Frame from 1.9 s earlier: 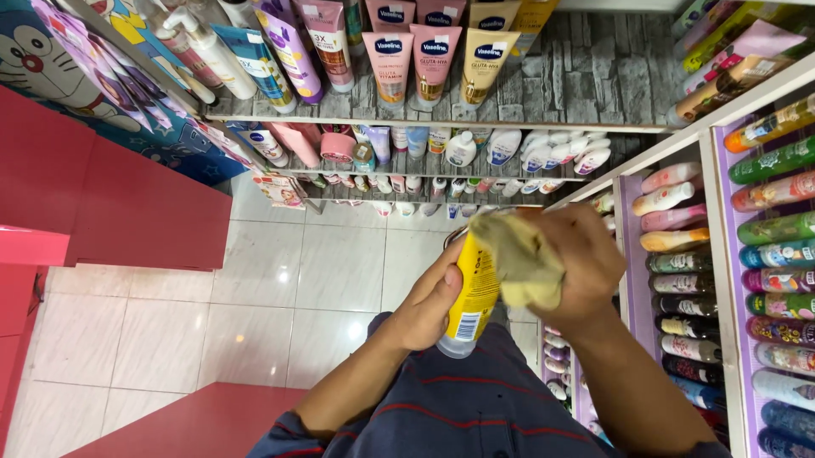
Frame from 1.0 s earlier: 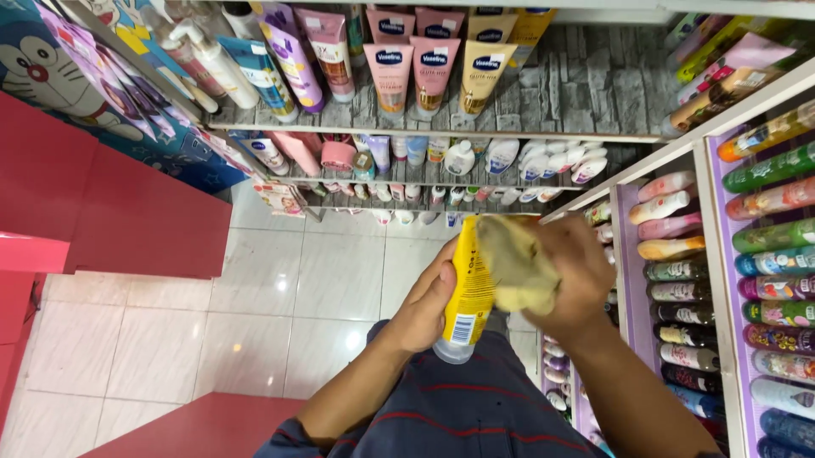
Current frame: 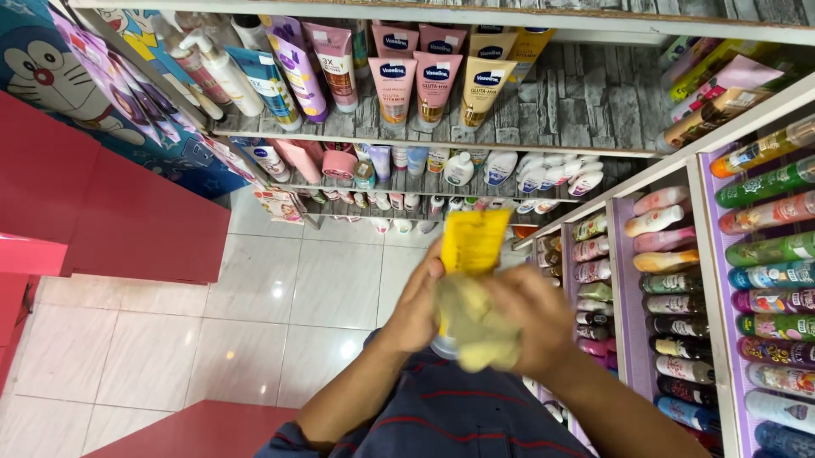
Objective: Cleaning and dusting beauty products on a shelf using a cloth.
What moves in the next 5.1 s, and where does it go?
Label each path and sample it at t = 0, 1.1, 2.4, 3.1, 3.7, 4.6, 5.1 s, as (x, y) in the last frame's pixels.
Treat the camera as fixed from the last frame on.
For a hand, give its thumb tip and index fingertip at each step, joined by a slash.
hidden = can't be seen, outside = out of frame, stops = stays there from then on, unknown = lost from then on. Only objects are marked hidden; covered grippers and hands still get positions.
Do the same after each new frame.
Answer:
yellow Vaseline tube: (466, 270) (476, 284) (481, 299) (461, 267) (481, 303) (471, 282) (454, 270)
yellow-green dusting cloth: (478, 323) (502, 296) (525, 274) (473, 328) (529, 277) (518, 306) (472, 338)
left hand: (437, 266)/(465, 233) (445, 269)/(475, 231) (459, 288)/(491, 247) (431, 265)/(463, 223) (460, 292)/(490, 250) (459, 265)/(476, 241) (435, 246)/(457, 223)
right hand: (462, 335)/(483, 281) (485, 300)/(498, 254) (504, 286)/(525, 237) (459, 321)/(471, 290) (506, 277)/(521, 243) (486, 297)/(515, 259) (454, 336)/(474, 293)

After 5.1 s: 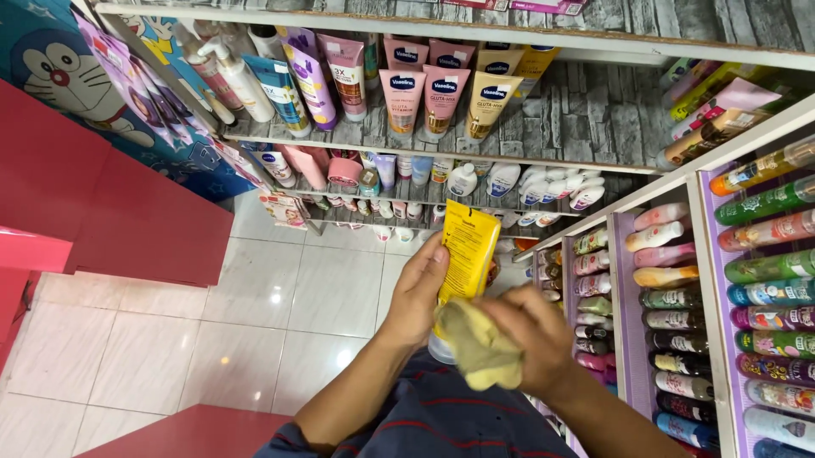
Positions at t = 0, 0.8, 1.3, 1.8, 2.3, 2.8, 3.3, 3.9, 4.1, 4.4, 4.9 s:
yellow Vaseline tube: (462, 276) (473, 287) (483, 312) (472, 290) (464, 271) (478, 284) (464, 257) (538, 214) (560, 165) (566, 132) (579, 112)
yellow-green dusting cloth: (479, 343) (488, 344) (517, 301) (506, 310) (486, 327) (502, 318) (499, 321) (587, 320) (619, 311) (655, 306) (687, 304)
left hand: (444, 252)/(466, 230) (457, 261)/(470, 234) (475, 285)/(505, 252) (446, 274)/(485, 240) (432, 262)/(475, 238) (453, 279)/(487, 258) (441, 262)/(457, 215) (538, 214)/(535, 202) (559, 167)/(556, 155) (569, 130)/(559, 123) (581, 115)/(564, 98)
right hand: (460, 341)/(482, 299) (468, 341)/(489, 298) (496, 293)/(514, 255) (489, 306)/(501, 272) (476, 316)/(491, 288) (484, 332)/(505, 277) (482, 315)/(494, 285) (573, 317)/(581, 297) (608, 309)/(609, 297) (643, 303)/(644, 291) (678, 301)/(680, 289)

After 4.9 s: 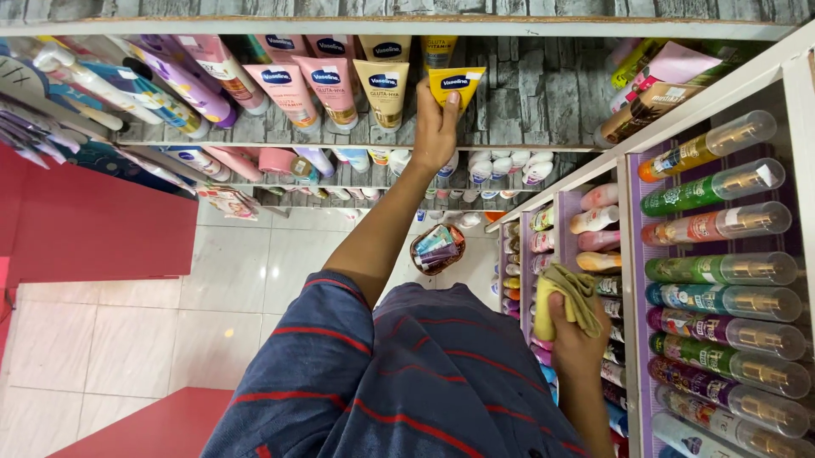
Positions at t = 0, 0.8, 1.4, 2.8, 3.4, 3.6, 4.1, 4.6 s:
yellow Vaseline tube: (453, 92) (446, 98) (439, 79) (435, 67) (434, 63) (435, 63) (435, 70) (435, 70)
yellow-green dusting cloth: (565, 300) (555, 306) (560, 310) (564, 315) (563, 322) (560, 324) (543, 327) (502, 302)
left hand: (453, 96)/(438, 76) (475, 156)/(457, 124) (472, 140)/(449, 108) (466, 134)/(441, 97) (466, 132)/(442, 95) (467, 133)/(442, 96) (442, 199)/(440, 151) (316, 322)/(297, 290)
right hand: (555, 299)/(563, 283) (545, 306)/(551, 289) (553, 310)/(560, 293) (556, 315)/(565, 297) (554, 322)/(563, 304) (549, 324)/(558, 308) (532, 324)/(540, 307) (487, 298)/(500, 283)

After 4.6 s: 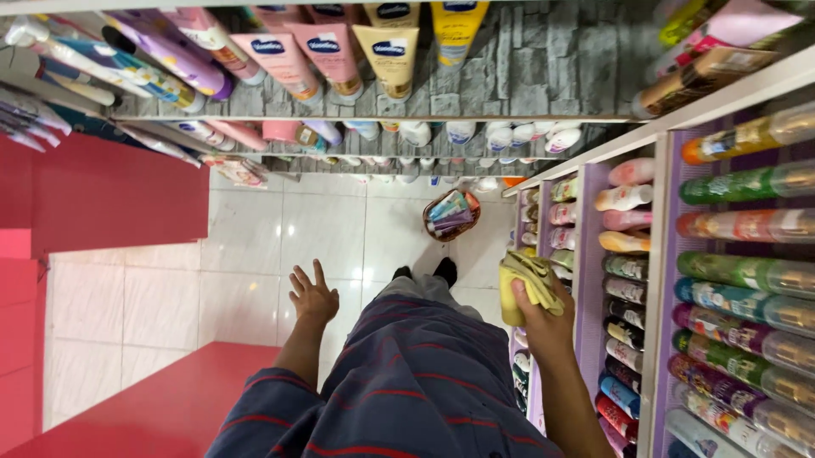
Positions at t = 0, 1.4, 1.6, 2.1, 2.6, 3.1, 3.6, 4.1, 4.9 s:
yellow-green dusting cloth: (528, 284) (443, 303) (455, 297) (489, 290) (520, 302) (516, 278) (507, 226) (482, 203) (481, 204)
left hand: (335, 293)/(315, 262) (333, 279)/(307, 238) (350, 272)/(320, 231) (390, 279)/(361, 238) (416, 275)/(390, 233) (418, 262)/(395, 223) (425, 240)/(415, 210) (442, 245)/(443, 227) (440, 226)/(432, 212)
right hand: (513, 280)/(526, 263) (439, 303)/(458, 283) (452, 297)/(471, 277) (487, 291)/(503, 272) (521, 306)/(540, 284) (516, 282)/(532, 267) (507, 224)/(522, 219) (482, 203)/(492, 198) (481, 203)/(489, 199)

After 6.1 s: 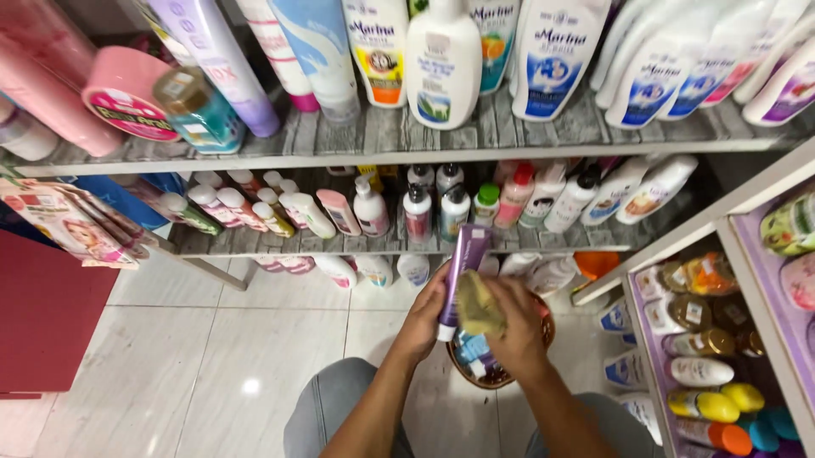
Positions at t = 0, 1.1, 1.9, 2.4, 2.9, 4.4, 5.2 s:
yellow-green dusting cloth: (480, 304) (507, 280) (487, 335) (509, 322) (508, 316) (523, 306) (505, 316)
purple Grace and Glow tube: (461, 277) (470, 312) (461, 316) (469, 320) (472, 310) (473, 311) (475, 302)
left hand: (439, 286)/(455, 261) (461, 288)/(476, 260) (448, 304)/(469, 278) (455, 315)/(475, 286) (461, 315)/(475, 287) (464, 314)/(477, 289) (456, 317)/(470, 290)
right hand: (481, 308)/(479, 278) (500, 293)/(512, 260) (477, 343)/(476, 313) (492, 325)/(509, 299) (492, 314)/(507, 300) (500, 307)/(527, 288) (479, 315)/(503, 296)

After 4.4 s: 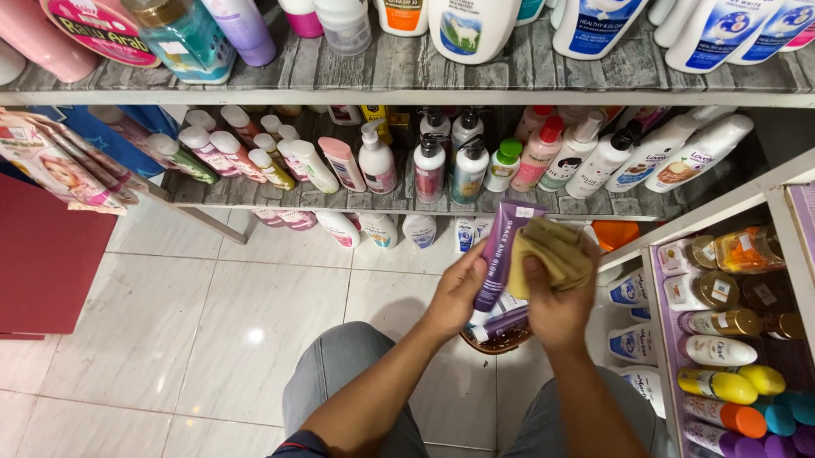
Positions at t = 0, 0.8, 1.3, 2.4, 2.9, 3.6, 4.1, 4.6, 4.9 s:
yellow-green dusting cloth: (550, 256) (528, 265) (542, 260) (484, 295) (500, 281) (507, 273) (498, 277) (510, 273) (536, 267)
purple Grace and Glow tube: (500, 258) (496, 254) (506, 267) (472, 241) (481, 246) (488, 258) (488, 252) (502, 250) (499, 279)
left hand: (483, 262)/(498, 236) (474, 264)/(490, 237) (490, 267)/(509, 243) (450, 249)/(464, 226) (464, 255)/(476, 234) (464, 262)/(487, 244) (461, 256)/(478, 227) (473, 268)/(494, 239) (484, 275)/(507, 250)
right hand: (524, 256)/(557, 236) (499, 263)/(527, 245) (524, 251)/(541, 245) (469, 294)/(485, 276) (484, 280)/(493, 269) (491, 266)/(497, 260) (482, 277)/(501, 266) (499, 269)/(515, 261) (519, 260)/(523, 249)

